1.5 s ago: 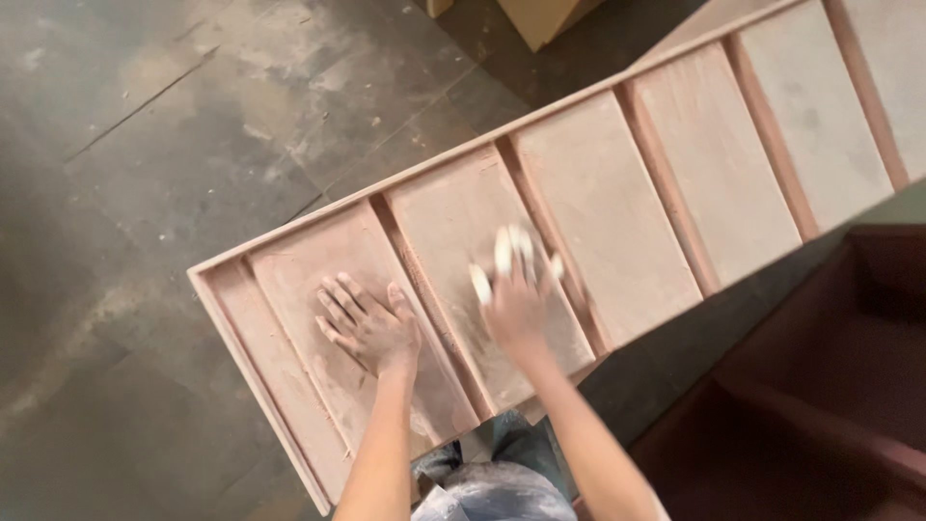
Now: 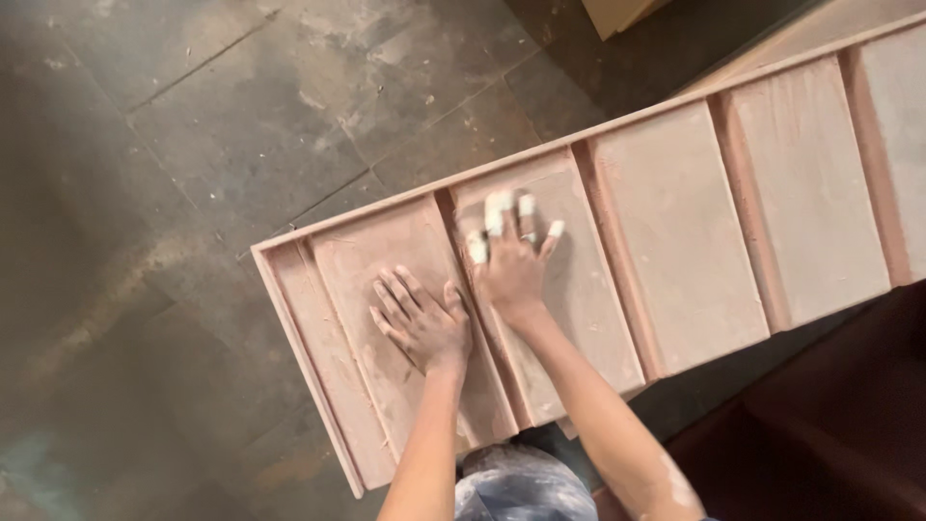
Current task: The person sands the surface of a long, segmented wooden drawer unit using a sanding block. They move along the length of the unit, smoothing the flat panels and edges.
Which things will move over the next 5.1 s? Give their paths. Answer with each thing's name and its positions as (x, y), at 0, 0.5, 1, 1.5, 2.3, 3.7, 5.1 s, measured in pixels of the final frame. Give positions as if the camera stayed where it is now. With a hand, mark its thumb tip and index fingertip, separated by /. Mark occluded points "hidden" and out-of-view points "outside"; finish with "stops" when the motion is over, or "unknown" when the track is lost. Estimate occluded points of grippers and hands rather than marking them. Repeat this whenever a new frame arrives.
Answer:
small grey sanding block: (492, 221) (541, 174) (536, 190) (469, 209) (453, 197) (531, 148) (563, 176)
right hand: (483, 227)/(504, 188) (515, 197)/(541, 157) (494, 205)/(519, 176) (464, 231)/(474, 192) (453, 226)/(462, 187) (517, 171)/(535, 137) (574, 204)/(575, 163)

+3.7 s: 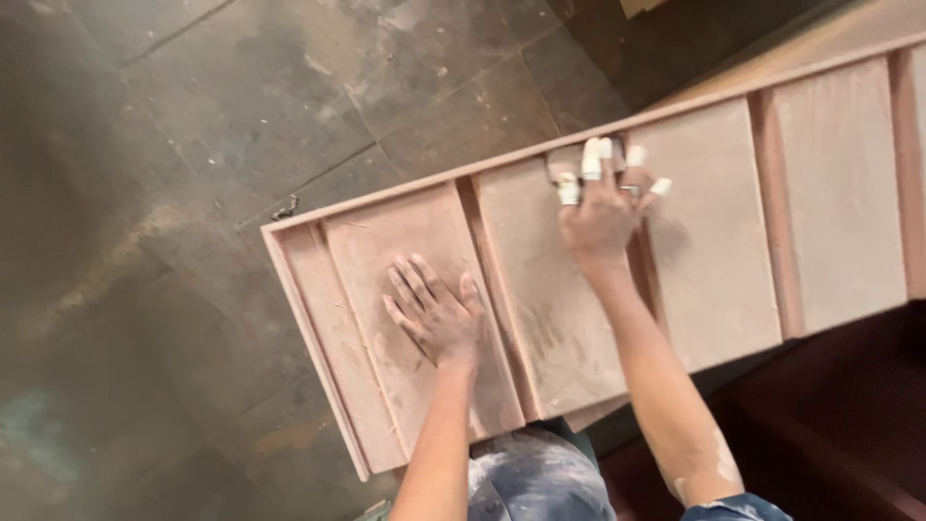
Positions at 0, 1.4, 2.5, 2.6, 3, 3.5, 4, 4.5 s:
small grey sanding block: (582, 159) (610, 191) (587, 180) (588, 203) (584, 211) (583, 179) (585, 187) (594, 190)
left hand: (466, 276)/(412, 258) (489, 275)/(442, 251) (647, 200)/(624, 160) (653, 219)/(629, 179) (648, 211)/(626, 174) (653, 194)/(625, 157) (652, 190)/(621, 153) (659, 196)/(633, 157)
right hand: (565, 181)/(587, 148) (617, 220)/(624, 179) (723, 181)/(770, 147) (723, 178)/(773, 142) (724, 172)/(774, 137) (723, 177)/(772, 142) (723, 174)/(774, 139) (728, 170)/(779, 135)

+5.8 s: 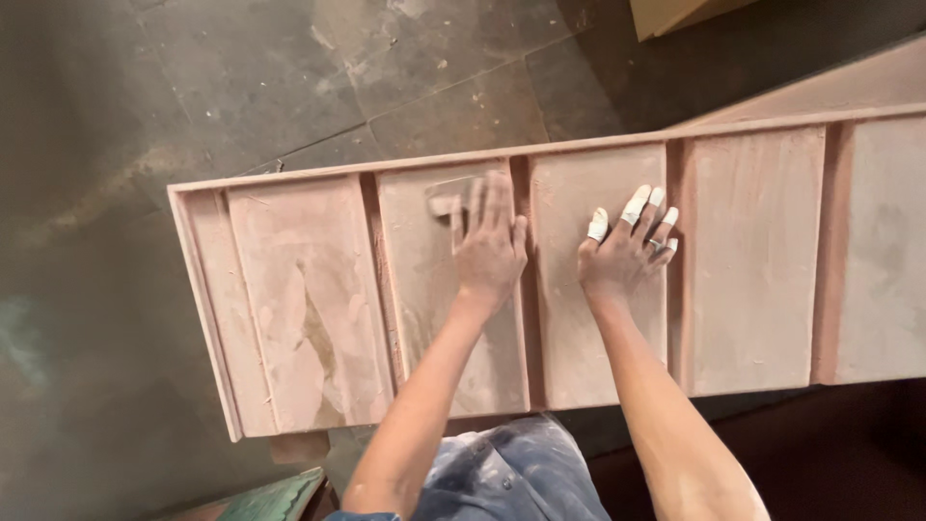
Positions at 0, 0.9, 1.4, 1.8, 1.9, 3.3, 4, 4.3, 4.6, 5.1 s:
small grey sanding block: (460, 197) (454, 188) (452, 180) (469, 167) (483, 228) (463, 283) (386, 203) (393, 228) (379, 185) (475, 242)
left hand: (517, 214)/(495, 177) (524, 208)/(495, 167) (528, 210)/(500, 167) (529, 223)/(516, 181) (540, 264)/(528, 223) (515, 310)/(500, 266) (450, 218)/(415, 181) (457, 247)/(421, 209) (452, 212)/(411, 174) (536, 277)/(510, 235)

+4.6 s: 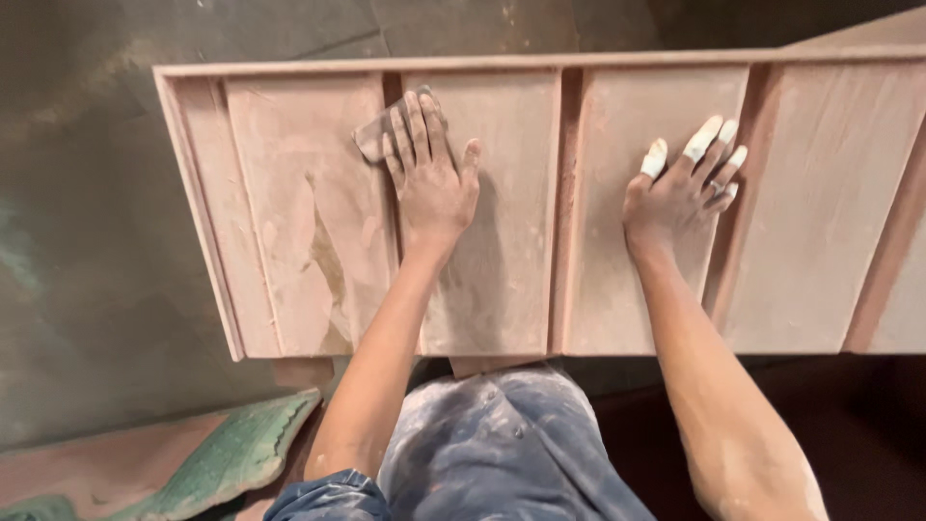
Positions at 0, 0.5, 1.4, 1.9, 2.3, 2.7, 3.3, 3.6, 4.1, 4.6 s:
small grey sanding block: (391, 127) (498, 195) (460, 267) (518, 314) (507, 307) (468, 314) (424, 350) (353, 422) (461, 338) (429, 376)
left hand: (473, 160)/(427, 115) (566, 237)/(538, 189) (522, 272)/(485, 241) (564, 330)/(539, 294) (550, 320)/(513, 286) (514, 327)/(470, 294) (416, 357)/(412, 340) (327, 423)/(352, 407) (436, 336)/(469, 307) (408, 362)/(439, 333)
right hand: (656, 150)/(717, 124) (650, 146)/(707, 121) (634, 114)/(700, 85) (646, 209)/(682, 157) (649, 227)/(683, 177) (647, 227)/(683, 178) (655, 237)/(692, 187) (666, 244)/(703, 201) (461, 353)/(462, 313) (424, 395)/(417, 353)

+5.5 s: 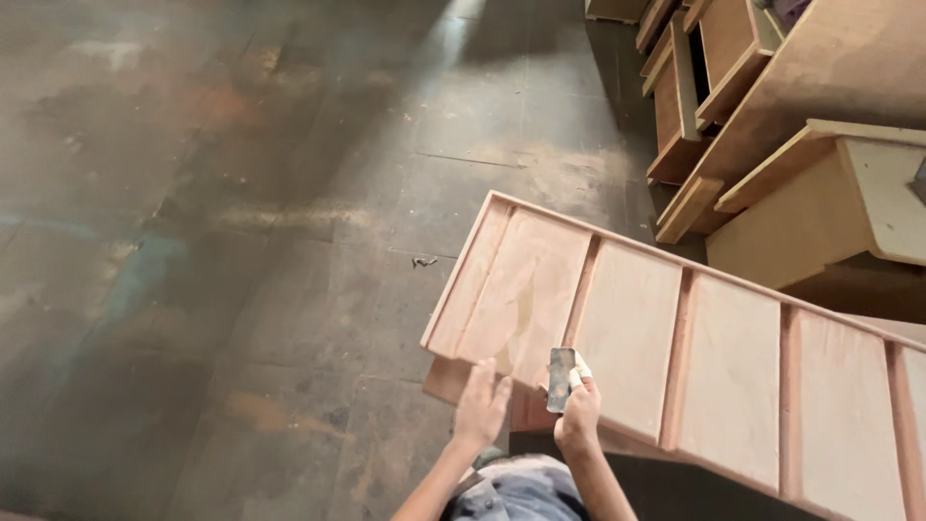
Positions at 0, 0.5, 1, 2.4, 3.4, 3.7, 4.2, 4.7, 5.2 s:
small grey sanding block: (561, 379) (491, 320) hidden hidden hidden hidden hidden (514, 242) (498, 249)
left hand: (508, 383)/(490, 362) (467, 309)/(453, 281) (446, 262)/(445, 235) (448, 215)/(452, 192) (453, 205)/(457, 185) (453, 205)/(456, 184) (450, 206)/(452, 178) stops
right hand: (572, 371)/(566, 356) (476, 335)/(491, 309) (495, 223)/(503, 235) (481, 238)/(516, 216) (475, 237)/(510, 220) (480, 248)/(514, 233) (485, 247)/(514, 236) (494, 248)/(515, 235) (481, 232)/(513, 227)

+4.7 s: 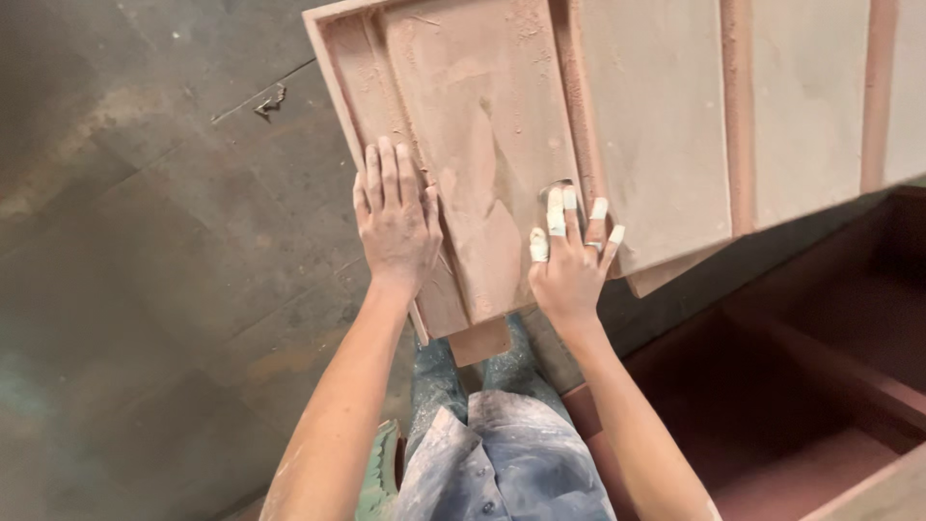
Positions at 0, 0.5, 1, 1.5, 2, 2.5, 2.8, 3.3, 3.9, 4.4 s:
small grey sanding block: (558, 194) (539, 217) (521, 240) (503, 261) (490, 251) (466, 261) (440, 36) (445, 123) (467, 72) (477, 234)
left hand: (429, 189)/(397, 146) (431, 192)/(402, 148) (430, 189)/(401, 143) (425, 188)/(400, 146) (410, 173)/(377, 128) (390, 160)/(358, 116) (392, 161)/(357, 118) (393, 159)/(352, 116) (396, 169)/(354, 129) (396, 168)/(356, 129)
right hand: (533, 218)/(554, 179) (504, 211)/(547, 170) (473, 252)/(499, 200) (480, 306)/(495, 254) (475, 293)/(477, 234) (478, 313)/(452, 264) (446, 106)/(430, 47) (468, 166)/(428, 147) (465, 133)/(439, 118) (495, 219)/(455, 220)

